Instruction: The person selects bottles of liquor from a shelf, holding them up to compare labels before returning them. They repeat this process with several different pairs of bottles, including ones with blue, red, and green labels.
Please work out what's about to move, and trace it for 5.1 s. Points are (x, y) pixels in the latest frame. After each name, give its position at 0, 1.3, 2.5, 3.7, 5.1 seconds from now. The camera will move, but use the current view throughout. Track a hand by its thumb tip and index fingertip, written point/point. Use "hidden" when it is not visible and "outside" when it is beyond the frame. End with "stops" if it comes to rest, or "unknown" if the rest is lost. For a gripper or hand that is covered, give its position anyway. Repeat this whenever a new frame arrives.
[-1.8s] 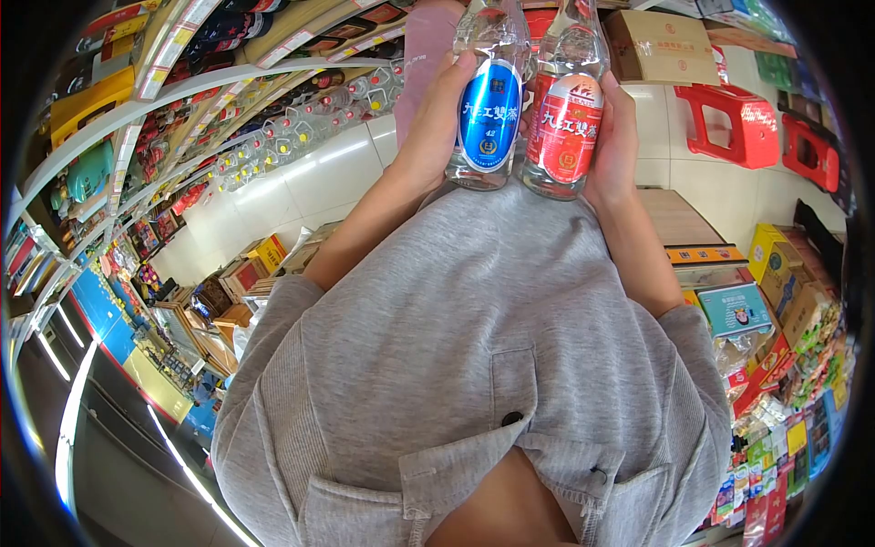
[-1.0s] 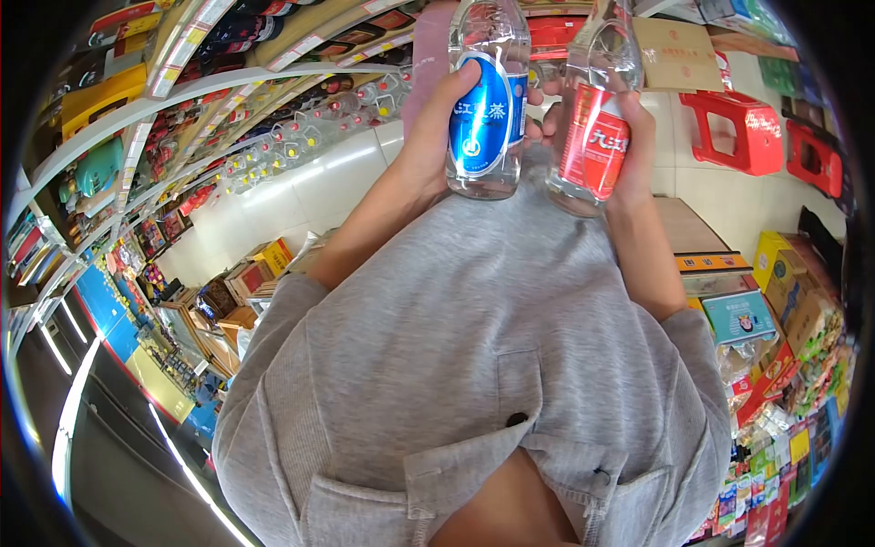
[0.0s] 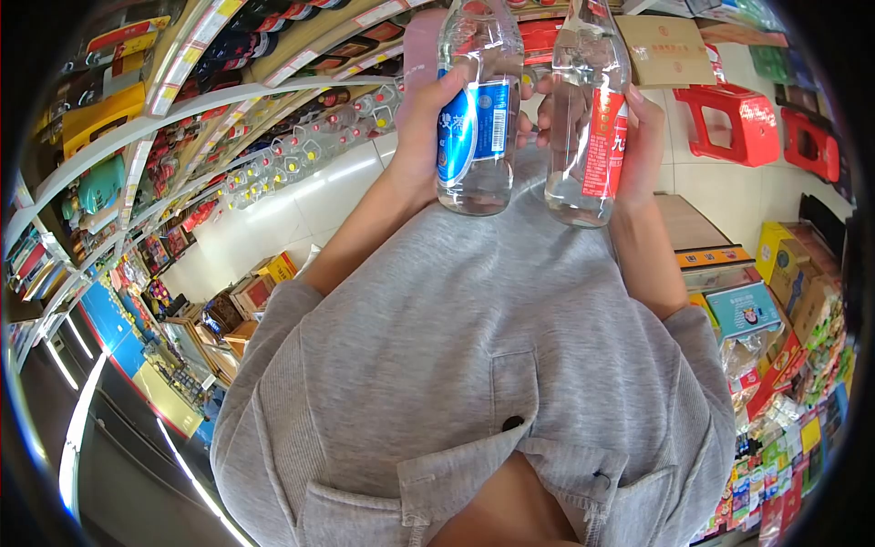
clear bottle with blue label: (479, 112) (475, 117) (484, 124) (478, 128) (469, 147)
clear bottle with red label: (588, 123) (604, 132) (589, 138) (584, 142) (575, 156)
left hand: (450, 63)/(515, 77) (439, 71)/(512, 79) (444, 75)/(524, 86) (438, 82)/(517, 90) (437, 104)/(513, 109)
right hand: (635, 85)/(555, 66) (663, 88)/(551, 75) (648, 84)/(563, 76) (642, 90)/(562, 78) (636, 104)/(554, 96)

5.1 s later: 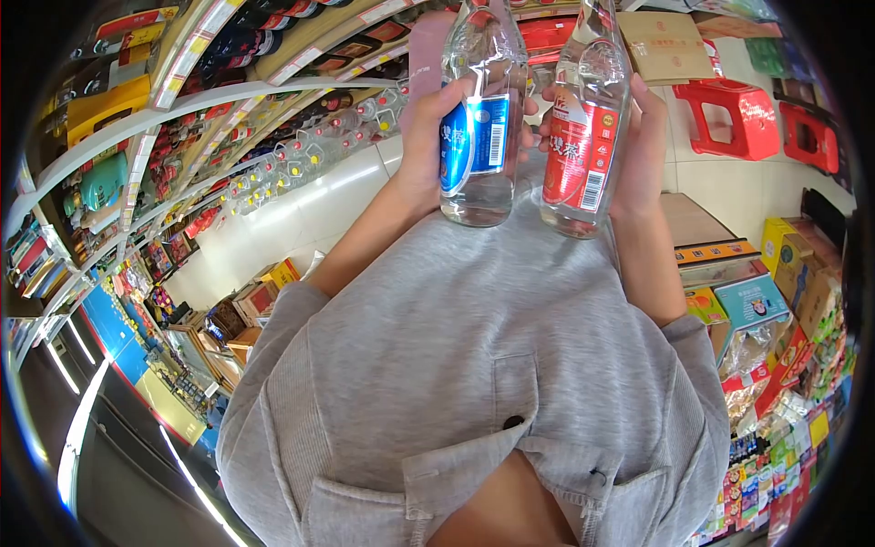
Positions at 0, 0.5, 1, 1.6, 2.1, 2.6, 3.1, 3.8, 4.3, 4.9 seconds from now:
clear bottle with blue label: (481, 120) (485, 126) (485, 126) (478, 118) (471, 139) (464, 140) (473, 141) (479, 137) (483, 133) (489, 134)
clear bottle with red label: (587, 131) (589, 141) (608, 148) (608, 151) (597, 154) (569, 149) (560, 144) (563, 142) (568, 139) (575, 134)
left hand: (449, 75)/(522, 86) (455, 81)/(522, 93) (456, 81)/(523, 91) (426, 68)/(512, 83) (438, 88)/(500, 91) (412, 77)/(495, 96) (442, 78)/(514, 104) (451, 74)/(519, 102) (451, 67)/(527, 94) (446, 67)/(532, 94)
right hand: (642, 78)/(562, 74) (625, 90)/(556, 92) (659, 101)/(583, 80) (668, 102)/(577, 78) (646, 97)/(558, 73) (613, 90)/(548, 80) (583, 84)/(532, 92) (593, 84)/(531, 93) (604, 80)/(533, 89) (619, 79)/(532, 83)

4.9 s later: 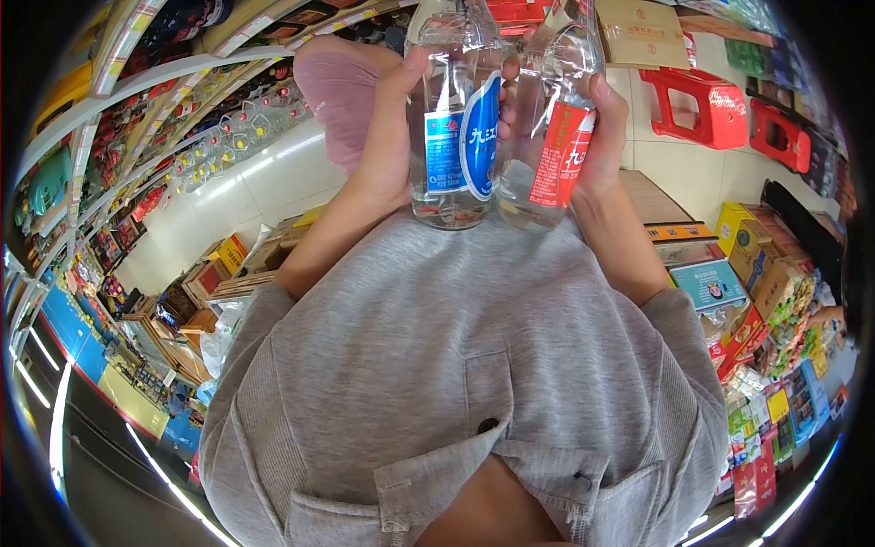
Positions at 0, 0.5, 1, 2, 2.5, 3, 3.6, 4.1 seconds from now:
clear bottle with blue label: (455, 120) (451, 134) (449, 133) (439, 122) (434, 116) (435, 110) (439, 114) (439, 117)
clear bottle with red label: (551, 126) (547, 136) (545, 136) (532, 126) (532, 119) (532, 113) (532, 118) (532, 120)
left hand: (414, 44)/(507, 78) (402, 61)/(503, 90) (399, 61)/(497, 92) unknown
right hand: (609, 74)/(508, 65) (602, 81)/(502, 70) (594, 79)/(501, 55) (585, 69)/(492, 61) unknown

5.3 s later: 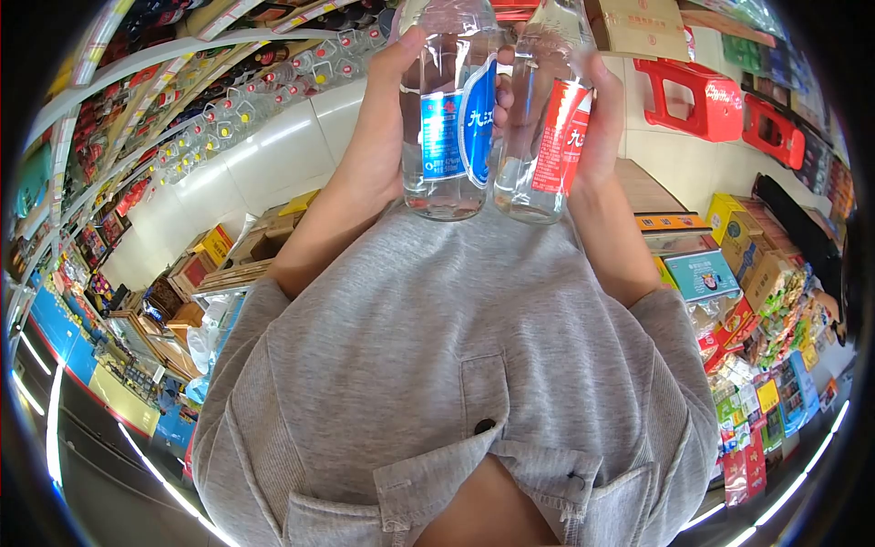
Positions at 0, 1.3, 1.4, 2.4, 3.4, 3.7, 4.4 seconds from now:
clear bottle with blue label: (448, 107) (450, 98) (450, 97) (462, 94) (485, 74) (509, 59) outside
clear bottle with red label: (547, 116) (571, 128) (572, 127) (584, 123) (614, 101) (633, 89) (683, 65)
left hand: (405, 24)/(498, 62) (422, 25)/(480, 48) (420, 22)/(477, 43) (446, 19)/(512, 58) outside/(521, 45) (528, 26)/(536, 54) (477, 37)/outside
right hand: (604, 53)/(506, 47) (625, 66)/(539, 44) (625, 65)/(536, 44) (632, 63)/(546, 37) (641, 58)/(562, 29) (654, 68)/(583, 26) (589, 72)/(640, 32)

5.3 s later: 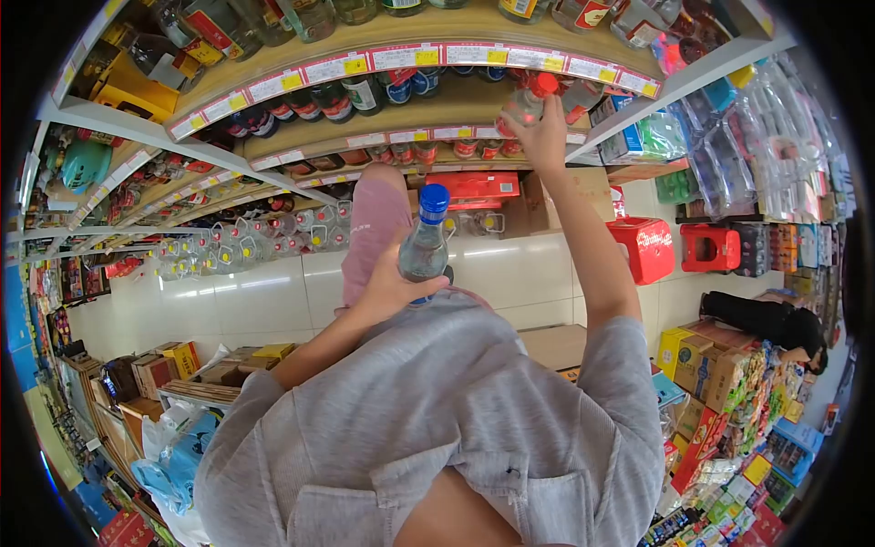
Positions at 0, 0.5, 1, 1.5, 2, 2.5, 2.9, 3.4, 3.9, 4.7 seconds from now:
clear bottle with blue label: (424, 249) (430, 259) (431, 254) (435, 239) (472, 204) (473, 94) (457, 81) stops
clear bottle with red label: (526, 105) (514, 91) (512, 93) (508, 90) stops
left hand: (445, 283)/(434, 243) (446, 296)/(434, 249) (446, 285)/(431, 238) (446, 269)/(428, 226) (464, 233)/(451, 189) (463, 112)/(448, 98) (463, 87)/(462, 76) (463, 116)/(457, 102) (426, 228)/(443, 228) (346, 258)/(358, 259)
right hand: (506, 114)/(536, 93) (491, 102)/(521, 84) (497, 82)/(531, 62) (496, 76)/(515, 59) (470, 208)/(478, 183) (472, 103)/(486, 88) (459, 58)/(467, 43) (462, 79)/(470, 65) (425, 186)/(423, 170) (292, 94)/(311, 95)

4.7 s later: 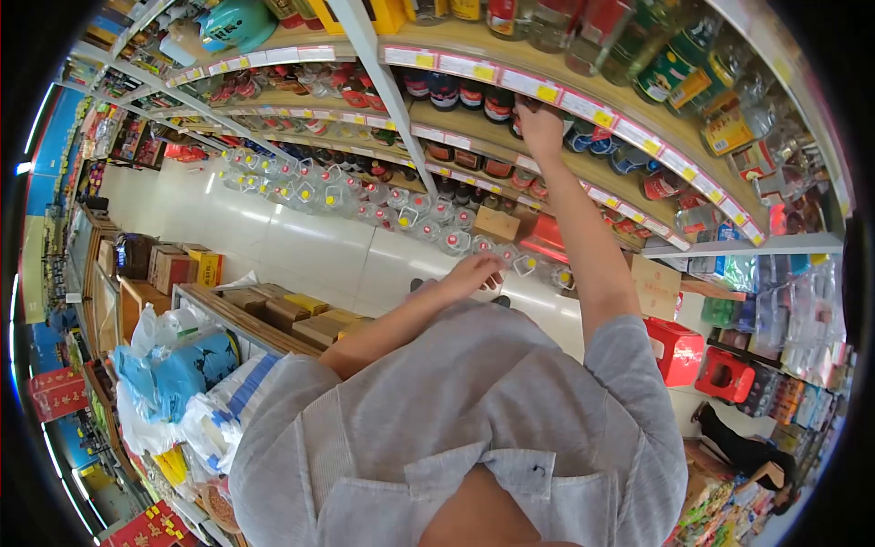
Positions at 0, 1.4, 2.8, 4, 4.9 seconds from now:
green bottle with gold cap: (525, 120) (447, 223) (379, 212) (350, 193) (361, 218)
dark blue glass bottle: (444, 90) (444, 90) (444, 90) (430, 108) (446, 271)
left hand: (500, 264)/(503, 269) (433, 253)/(428, 197) (358, 207)/(383, 204) (334, 185)/(363, 183) (335, 198)/(375, 208)
right hand: (516, 95)/(525, 105) (420, 203)/(429, 205) (431, 105)/(446, 95) (412, 103)/(419, 90) (453, 215)/(441, 218)

